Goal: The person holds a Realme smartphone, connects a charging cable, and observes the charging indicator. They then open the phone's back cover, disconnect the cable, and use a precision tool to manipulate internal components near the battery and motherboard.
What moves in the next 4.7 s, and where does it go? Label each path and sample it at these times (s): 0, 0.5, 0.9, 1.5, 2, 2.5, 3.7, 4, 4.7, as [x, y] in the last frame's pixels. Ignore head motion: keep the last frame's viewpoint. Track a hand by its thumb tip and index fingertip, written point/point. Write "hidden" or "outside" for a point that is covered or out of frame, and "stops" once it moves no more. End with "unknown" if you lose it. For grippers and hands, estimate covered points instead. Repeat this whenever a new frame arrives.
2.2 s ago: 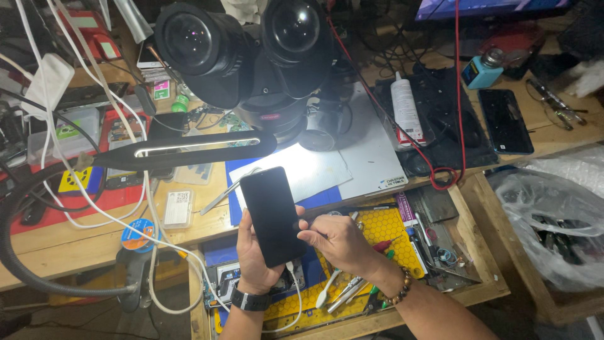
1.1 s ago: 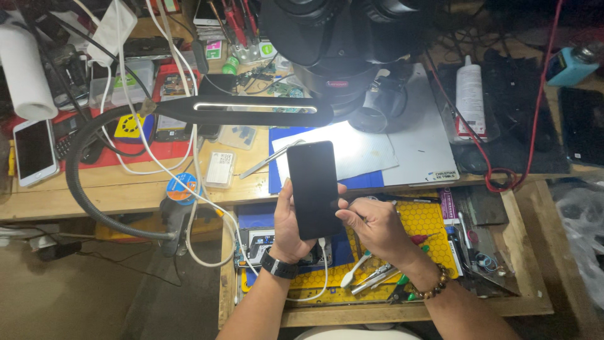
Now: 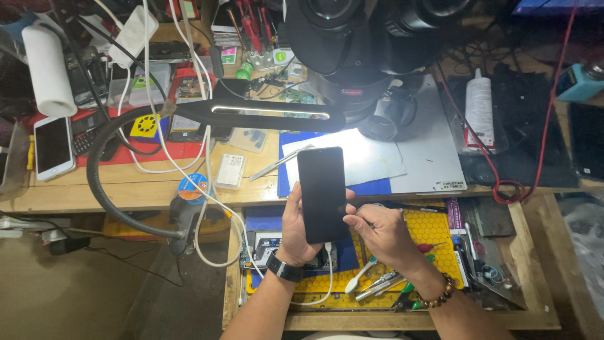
black smartphone with exposed back: [323, 195] [323, 195] [322, 195] [321, 196] [320, 197] [321, 195] [335, 208] stops
left hand: [295, 183]/[337, 180] [295, 182]/[337, 184] [295, 183]/[336, 182] [294, 183]/[336, 186] [293, 185]/[336, 186] [292, 184]/[336, 184] [316, 189]/[352, 187] [314, 187]/[352, 179] [315, 189]/[351, 176]
right hand: [344, 219]/[357, 227] [344, 221]/[357, 226] [344, 221]/[357, 227] [343, 221]/[357, 226] [342, 220]/[357, 226] [343, 221]/[351, 209] [353, 188]/[350, 176] [358, 177]/[350, 165] [362, 169]/[351, 162]

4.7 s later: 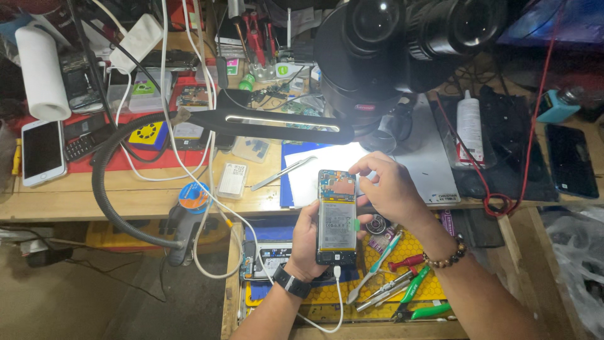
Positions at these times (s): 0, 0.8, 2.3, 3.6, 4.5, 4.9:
black smartphone with exposed back: [337, 217] [339, 220] [340, 220] [327, 221] [279, 251] [299, 230]
silver precision knife: [385, 294] [385, 294] [385, 294] [385, 294] [389, 302] [413, 227]
left hand: [316, 199]/[352, 187] [320, 204]/[354, 204] [324, 204]/[346, 184] [324, 210]/[329, 195] [287, 253]/[275, 216] [311, 258]/[285, 196]
right hand: [362, 180]/[352, 173] [349, 185]/[348, 180] [349, 178]/[351, 181] [414, 267]/[417, 263] [396, 308]/[390, 295] [396, 235]/[399, 221]

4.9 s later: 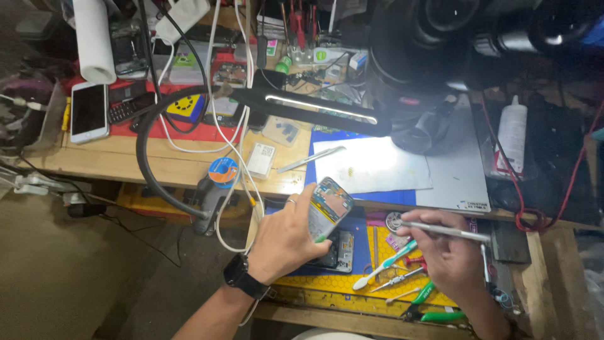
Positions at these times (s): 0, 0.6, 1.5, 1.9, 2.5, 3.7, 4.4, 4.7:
white charging cable: [255, 189] [253, 177] [254, 180] stops
silver precision knife: [442, 229] [371, 173] [365, 181] [359, 190] [347, 166] [361, 190] [345, 159] [342, 159]
left hand: [329, 245]/[311, 182] [329, 235]/[318, 182] [327, 234]/[318, 182] [325, 235]/[319, 181] [320, 238]/[320, 184] stops
right hand: [418, 236]/[423, 222] [351, 184]/[353, 172] [346, 190]/[350, 177] [342, 194]/[345, 182] [340, 182]/[336, 173] [345, 196]/[342, 185] [341, 175]/[335, 167] [340, 172]/[333, 164]

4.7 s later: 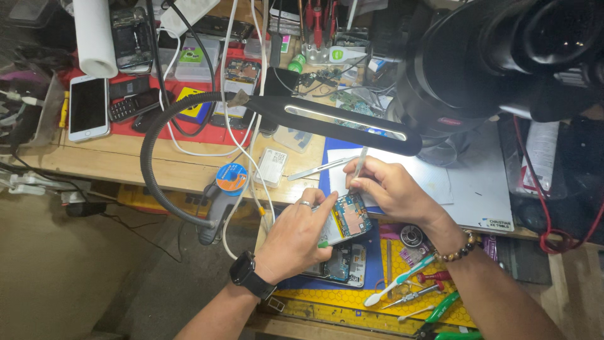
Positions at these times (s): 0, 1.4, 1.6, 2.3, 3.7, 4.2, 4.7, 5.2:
black smartphone with exposed back: [334, 226] [340, 230] [342, 232] [348, 239] [351, 251] [354, 251] stops
white charging cable: [264, 189] [266, 197] [264, 199] [245, 206] [238, 223] [244, 221] stops
silver precision knife: [359, 169] [423, 238] [427, 233] [402, 244] [423, 256] [421, 254] [397, 269] [427, 249]
left hand: [326, 249]/[334, 196] [350, 254]/[328, 198] [355, 255]/[324, 201] [367, 257]/[324, 204] [344, 252]/[336, 223] [347, 254]/[340, 226] stops
right hand: [355, 182]/[347, 172] [393, 236]/[395, 228] [397, 231]/[399, 221] [380, 228]/[388, 220] [392, 246]/[398, 240] [388, 243]/[396, 235] [379, 251]/[387, 244] [396, 240]/[398, 235]

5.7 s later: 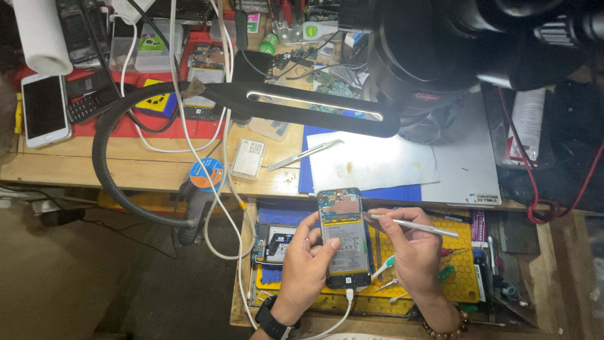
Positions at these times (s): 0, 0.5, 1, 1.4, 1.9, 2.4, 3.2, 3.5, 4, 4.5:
left hand: [336, 240]/[326, 213] [336, 241]/[328, 213] [336, 240]/[323, 207] [335, 243]/[318, 201] [336, 243]/[317, 203] [343, 247]/[335, 209] [347, 248]/[331, 205] [341, 250]/[326, 206] [343, 249]/[334, 212] [338, 248]/[337, 212]
right hand: [385, 220]/[386, 217] [392, 220]/[391, 216] [392, 218]/[389, 214] [390, 219]/[388, 216] [397, 234]/[398, 234] [398, 246]/[417, 239] [356, 234]/[361, 199] [356, 238]/[366, 193] [359, 233]/[368, 195] [358, 236]/[360, 201]

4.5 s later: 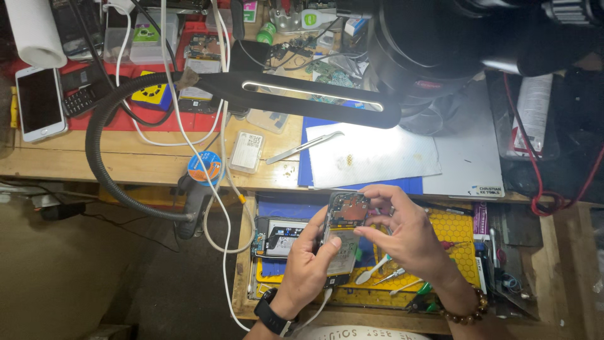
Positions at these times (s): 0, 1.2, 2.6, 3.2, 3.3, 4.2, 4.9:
black smartphone with exposed back: [342, 236] [352, 247] [386, 236] [370, 234] [368, 234] [360, 229] [341, 217]
white charging cable: [222, 207] [230, 212] [244, 215] [243, 217] [241, 216] [228, 207] [226, 205]
left hand: [338, 241]/[337, 204] [332, 228]/[347, 200] [401, 238]/[395, 177] [379, 227]/[378, 185] [376, 226]/[371, 184] [377, 219]/[370, 176] [339, 189]/[340, 154]
right hand: [358, 228]/[360, 194] [387, 223]/[357, 191] [409, 218]/[390, 175] [388, 213]/[374, 174] [388, 213]/[372, 175] [386, 197]/[369, 172] [362, 213]/[354, 194]

